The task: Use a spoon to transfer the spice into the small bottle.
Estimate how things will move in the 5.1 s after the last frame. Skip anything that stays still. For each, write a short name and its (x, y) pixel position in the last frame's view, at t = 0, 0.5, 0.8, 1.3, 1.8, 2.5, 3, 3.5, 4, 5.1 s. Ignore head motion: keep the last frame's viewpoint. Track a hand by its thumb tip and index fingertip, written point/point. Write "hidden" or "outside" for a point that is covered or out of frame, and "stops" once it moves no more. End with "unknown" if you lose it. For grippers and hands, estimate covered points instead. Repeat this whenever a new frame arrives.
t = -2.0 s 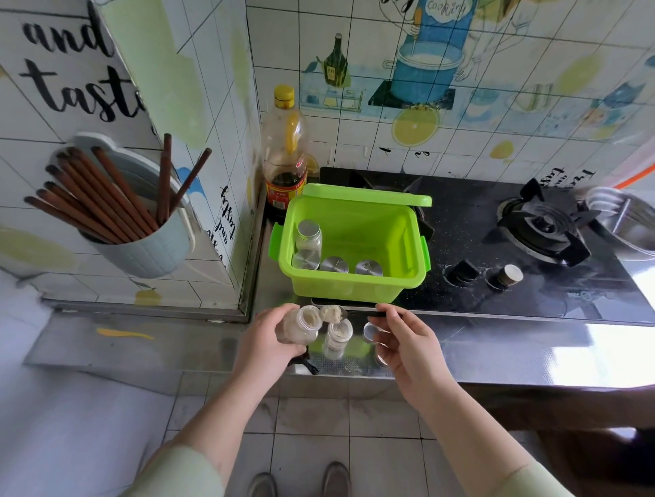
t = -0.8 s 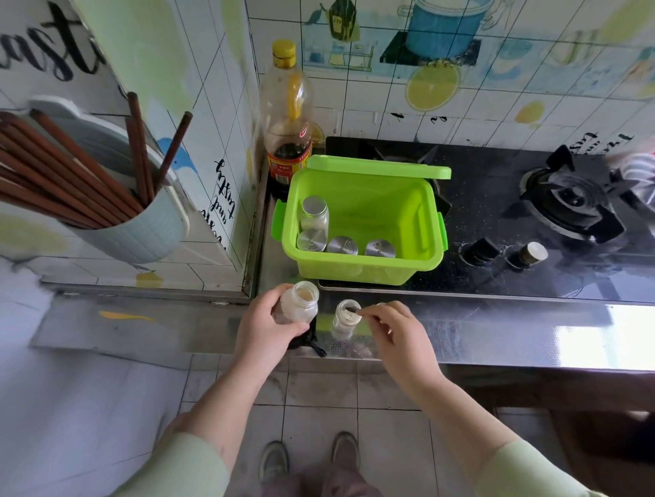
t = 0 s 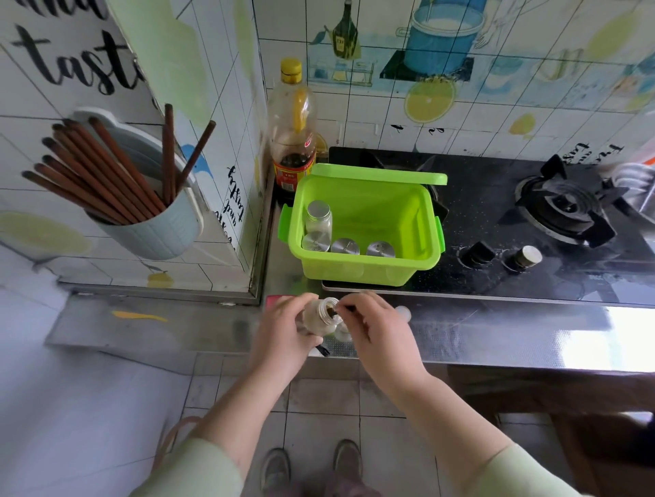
clear jar of pale spice powder: (319, 317) (317, 314) (316, 312) (314, 309) (299, 311) (301, 307) (305, 311) (314, 318) (318, 322) (313, 312)
small metal spoon with black handle: (342, 309) (339, 305) (346, 304) (361, 300) (382, 309) (361, 314) (383, 295) (345, 312) (337, 315) (353, 299)
left hand: (321, 342)/(320, 299) (319, 338)/(317, 294) (320, 336)/(318, 293) (319, 334)/(314, 290) (306, 335)/(300, 297) (309, 330)/(303, 292) (313, 334)/(306, 294) (317, 348)/(314, 302) (319, 348)/(318, 300) (321, 337)/(313, 294)
right hand: (341, 308)/(338, 307) (361, 298)/(347, 300) (373, 296)/(357, 299) (388, 295)/(374, 296) (403, 306)/(389, 305) (367, 328)/(352, 317) (405, 293)/(391, 293) (359, 306)/(348, 309) (354, 305)/(338, 308) (381, 287)/(365, 293)

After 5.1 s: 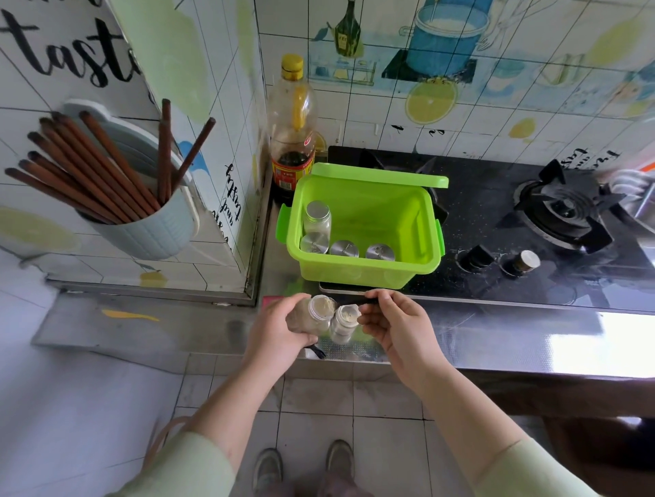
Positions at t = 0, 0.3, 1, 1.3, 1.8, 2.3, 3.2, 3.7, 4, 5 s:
clear jar of pale spice powder: (311, 315) (309, 312) (299, 309) (299, 311) (303, 312) (323, 313) (312, 297) (298, 302) (287, 301) (295, 302)
small metal spoon with black handle: (352, 302) (365, 299) (367, 308) (358, 319) (379, 296) (346, 307) (351, 289) (371, 292) (384, 304) (382, 302)
left hand: (318, 340)/(311, 296) (317, 338)/(309, 296) (310, 332)/(301, 293) (309, 334)/(299, 295) (316, 335)/(304, 293) (320, 336)/(319, 288) (320, 322)/(310, 269) (304, 327)/(293, 277) (294, 328)/(285, 282) (301, 329)/(294, 284)
right hand: (380, 291)/(365, 297) (391, 292)/(377, 294) (379, 304)/(367, 306) (356, 326)/(345, 321) (407, 288)/(391, 289) (352, 294)/(350, 301) (381, 279)/(362, 283) (402, 288)/(384, 287) (408, 301)/(392, 301) (399, 298)/(385, 300)

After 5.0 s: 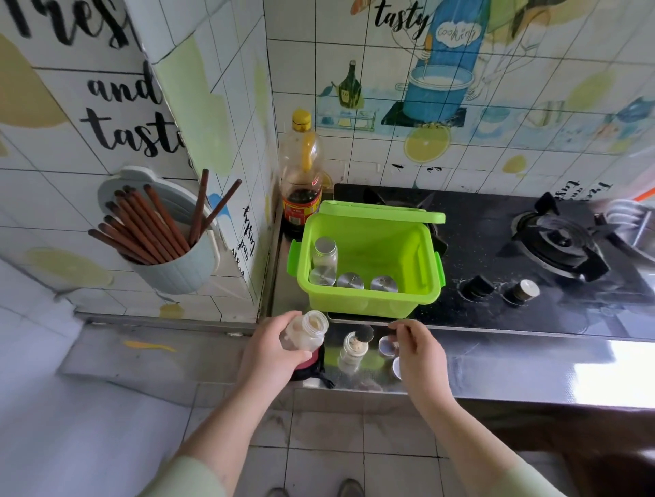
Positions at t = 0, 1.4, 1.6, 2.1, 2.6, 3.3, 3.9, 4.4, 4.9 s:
clear jar of pale spice powder: (305, 332) (320, 339) (323, 335) (320, 326) (306, 324) (308, 337) (313, 341) (324, 341) (320, 343)
small metal spoon with black handle: (387, 331) (353, 336) (355, 333) (366, 320) (390, 333) (367, 345) (376, 328) (346, 344) (350, 336)
left hand: (311, 358)/(304, 315) (327, 364)/(324, 316) (329, 358)/(326, 308) (324, 350)/(318, 301) (312, 348)/(303, 307) (313, 361)/(308, 321) (318, 367)/(307, 323) (326, 365)/(323, 316) (325, 365)/(318, 320)
right hand: (402, 327)/(389, 330) (376, 325)/(354, 332) (378, 322)/(358, 332) (398, 310)/(379, 315) (414, 328)/(398, 330) (370, 350)/(358, 341) (405, 323)/(388, 325) (357, 333)/(346, 337) (372, 327)/(357, 328)

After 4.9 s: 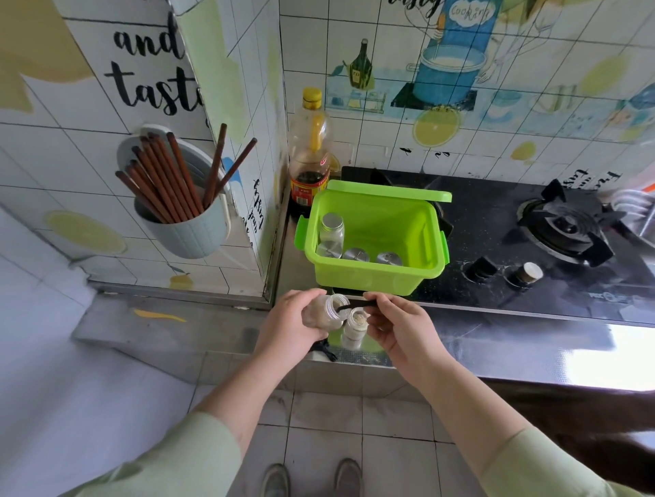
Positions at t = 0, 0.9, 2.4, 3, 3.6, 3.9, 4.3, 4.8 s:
clear jar of pale spice powder: (325, 313) (321, 312) (321, 322) (322, 328) (321, 326) (320, 325) (318, 322) (311, 315)
small metal spoon with black handle: (355, 304) (388, 312) (365, 303) (341, 324) (348, 319) (354, 318) (362, 313) (387, 309)
left hand: (330, 333)/(324, 291) (326, 333)/(319, 297) (328, 346)/(320, 305) (326, 352)/(321, 305) (325, 349)/(319, 303) (323, 348)/(319, 302) (320, 345)/(314, 301) (317, 337)/(309, 298)
right hand: (377, 296)/(362, 297) (411, 309)/(398, 306) (388, 294)/(375, 298) (348, 316)/(339, 317) (371, 311)/(352, 311) (378, 306)/(359, 310) (388, 305)/(371, 305) (412, 305)/(396, 305)

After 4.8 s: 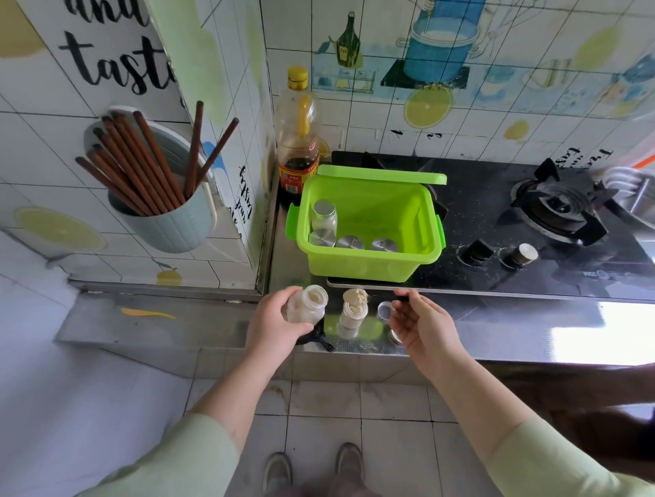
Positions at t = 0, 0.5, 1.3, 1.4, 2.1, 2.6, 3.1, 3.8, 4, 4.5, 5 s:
clear jar of pale spice powder: (306, 306) (305, 304) (308, 303) (308, 304) (319, 313) (318, 311) (315, 303) (304, 300) (304, 298) (305, 299) (309, 303)
small metal spoon with black handle: (384, 297) (379, 302) (376, 304) (386, 298) (342, 310) (337, 312) (351, 296) (381, 300) (379, 299) (362, 303) (386, 290)
left hand: (313, 328)/(304, 289) (314, 324)/(304, 290) (317, 326)/(307, 289) (317, 327)/(307, 290) (320, 338)/(318, 295) (312, 331)/(321, 290) (319, 326)/(313, 284) (311, 319)/(300, 285) (310, 318)/(301, 285) (313, 319)/(302, 286) (316, 327)/(306, 291)
right hand: (409, 292)/(393, 292) (396, 294)/(383, 296) (383, 305)/(372, 302) (399, 297)/(386, 297) (348, 307)/(337, 308) (350, 302)/(333, 310) (375, 287)/(360, 290) (407, 293)/(390, 294) (396, 293)/(382, 295) (365, 307)/(357, 302) (407, 287)/(392, 287)

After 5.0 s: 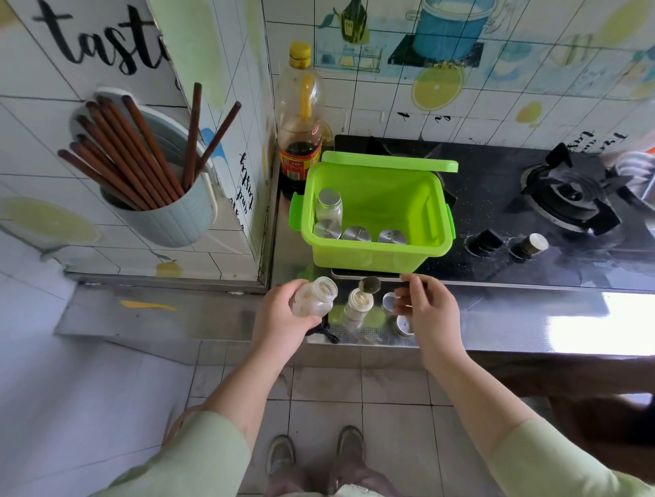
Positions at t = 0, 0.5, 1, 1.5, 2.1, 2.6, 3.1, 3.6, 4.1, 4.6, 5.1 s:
clear jar of pale spice powder: (314, 297) (318, 301) (325, 309) (325, 306) (323, 298) (309, 295) (307, 293) (308, 294) (310, 302) stops
small metal spoon with black handle: (394, 284) (375, 285) (350, 308) (355, 297) (375, 288) (392, 291) (375, 291) (374, 296) (388, 294) (381, 302) (340, 313)
left hand: (322, 321)/(311, 285) (321, 324)/(311, 283) (331, 336)/(327, 291) (332, 332)/(325, 290) (327, 321)/(320, 282) (317, 314)/(305, 282) (321, 313)/(304, 281) (322, 314)/(307, 281) (323, 323)/(310, 291) (316, 322)/(301, 287) (317, 320)/(305, 286)
right hand: (417, 280)/(401, 281) (398, 275)/(383, 279) (354, 306)/(348, 303) (375, 288)/(363, 289) (401, 282)/(390, 283) (413, 286)/(402, 286) (376, 290)/(371, 286) (376, 298)/(370, 293) (395, 299)/(387, 291) (398, 319)/(391, 313) (340, 337)/(340, 328)

